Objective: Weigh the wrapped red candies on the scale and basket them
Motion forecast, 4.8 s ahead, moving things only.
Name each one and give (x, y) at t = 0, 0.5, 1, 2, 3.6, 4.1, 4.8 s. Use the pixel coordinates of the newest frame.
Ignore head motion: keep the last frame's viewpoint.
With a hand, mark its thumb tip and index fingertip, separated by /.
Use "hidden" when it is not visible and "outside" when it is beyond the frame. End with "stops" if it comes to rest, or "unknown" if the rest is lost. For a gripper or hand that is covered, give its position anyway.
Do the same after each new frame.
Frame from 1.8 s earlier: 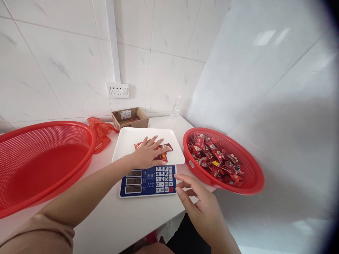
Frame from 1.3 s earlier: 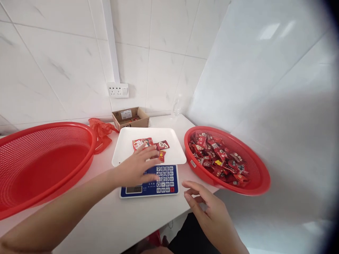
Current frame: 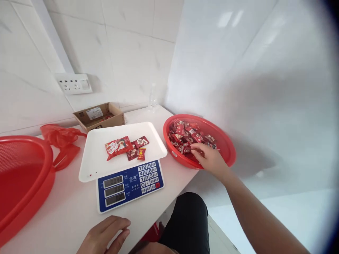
small red wrapped candy: hidden hidden (166, 136) (130, 189) (121, 160) (121, 160) hidden
right hand: (192, 152)/(187, 149) (180, 147)/(179, 143) (161, 139)/(162, 141) (124, 202)/(99, 188) (143, 154)/(139, 149) (179, 158)/(179, 150) (180, 157)/(177, 150)

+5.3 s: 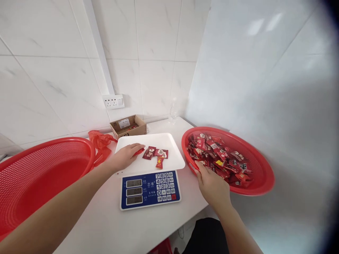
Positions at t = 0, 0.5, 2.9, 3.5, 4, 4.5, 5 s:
large red and white candy packet: (138, 151) hidden hidden (58, 190) stops
red, white and gold candy: hidden hidden hidden hidden (136, 158) (109, 178) (111, 176)
left hand: (141, 154)/(144, 147) (90, 160)/(90, 150) unknown
right hand: (200, 170)/(196, 163) (200, 170)/(195, 163) (201, 168)/(200, 163) (195, 158)/(196, 156) (139, 160)/(137, 164) (115, 181)/(119, 161) (120, 178)/(119, 176)

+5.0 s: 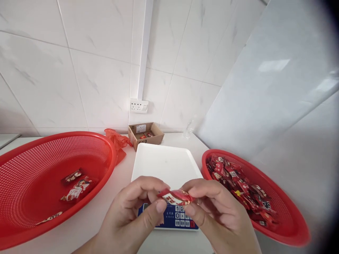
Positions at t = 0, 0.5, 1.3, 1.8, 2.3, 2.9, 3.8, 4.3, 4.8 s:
red, white and gold candy: (176, 197) (177, 206) (178, 211) hidden hidden hidden hidden hidden hidden
left hand: (163, 201)/(166, 192) (167, 210)/(170, 205) (179, 216)/(181, 213) unknown
right hand: (184, 200)/(187, 199) (193, 211)/(189, 223) (189, 212)/(195, 200) (231, 196)/(227, 184) (227, 203)/(224, 198) (208, 173)/(206, 166) (221, 201)/(206, 179) (215, 177)/(212, 180) unknown

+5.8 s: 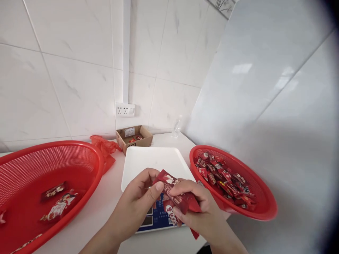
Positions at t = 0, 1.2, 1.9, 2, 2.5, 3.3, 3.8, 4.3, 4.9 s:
red candy with dotted ends: (167, 183) (171, 185) (159, 176) (159, 176) (156, 180) (155, 182) (155, 182) (150, 173) (144, 173)
red flowered packet with gold characters: (186, 205) (187, 190) (181, 193) (182, 191) (181, 183) (176, 191) (177, 192) (181, 179) (167, 198)
left hand: (163, 179)/(165, 186) (161, 175)/(164, 170) (156, 175)/(151, 176) (153, 173)/(151, 176) (149, 173)/(144, 171) (145, 170)/(151, 172) (145, 168)/(147, 169) (145, 164)/(148, 167) (160, 182)/(164, 191)
right hand: (167, 210)/(168, 196) (175, 182)/(176, 167) (165, 185)/(165, 186) (167, 182)/(166, 188) (171, 176)/(167, 170) (163, 180)/(169, 189) (163, 178)/(169, 188) (184, 161)/(177, 153) (167, 177)/(175, 154)

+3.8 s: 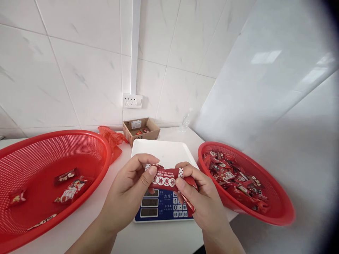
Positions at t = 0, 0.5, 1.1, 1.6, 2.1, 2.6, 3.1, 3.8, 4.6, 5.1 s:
red candy with dotted ends: (164, 178) (157, 167) (153, 168) stops
red flowered packet with gold characters: (189, 190) (193, 177) (179, 192) (163, 200) (141, 193) (152, 176) (187, 196) (181, 221) (182, 217) (182, 207)
left hand: (155, 163)/(156, 164) (153, 158)/(156, 160) (172, 178)/(174, 188) (144, 185)/(140, 216) (111, 170)/(111, 201) (142, 175)/(147, 166) (185, 209)/(182, 174) (167, 207)/(175, 184) (167, 203)/(173, 183) (163, 192)/(168, 169)
right hand: (175, 175)/(179, 185) (198, 158)/(189, 149) (179, 174)/(187, 150) (159, 211)/(178, 168) (109, 210)/(121, 199) (136, 190)/(137, 176) (202, 186)/(199, 196) (202, 208)/(209, 242) (202, 209)/(207, 237) (201, 200)/(210, 229)

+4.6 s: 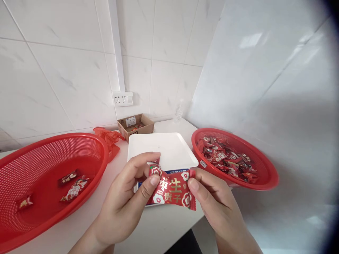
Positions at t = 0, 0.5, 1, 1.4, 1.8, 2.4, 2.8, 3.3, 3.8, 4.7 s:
red flowered packet with gold characters: (172, 188) (171, 182) (172, 181) (172, 182) (171, 178) (167, 158) stops
left hand: (155, 175)/(159, 158) (152, 169)/(154, 148) (155, 164)/(158, 147) (157, 174)/(157, 148) (154, 177)/(166, 158) (149, 159)/(152, 155) (147, 155)/(145, 148) (148, 156)/(146, 148) (147, 158)/(146, 150) (149, 158)/(148, 149)
right hand: (186, 177)/(193, 199) (185, 171)/(196, 194) (185, 164)/(193, 184) (186, 169)/(193, 190) (188, 169)/(185, 171) (170, 162)/(167, 162) (212, 153)/(206, 153) (213, 162)/(212, 160) (208, 154)/(208, 150) (223, 139)/(221, 144)

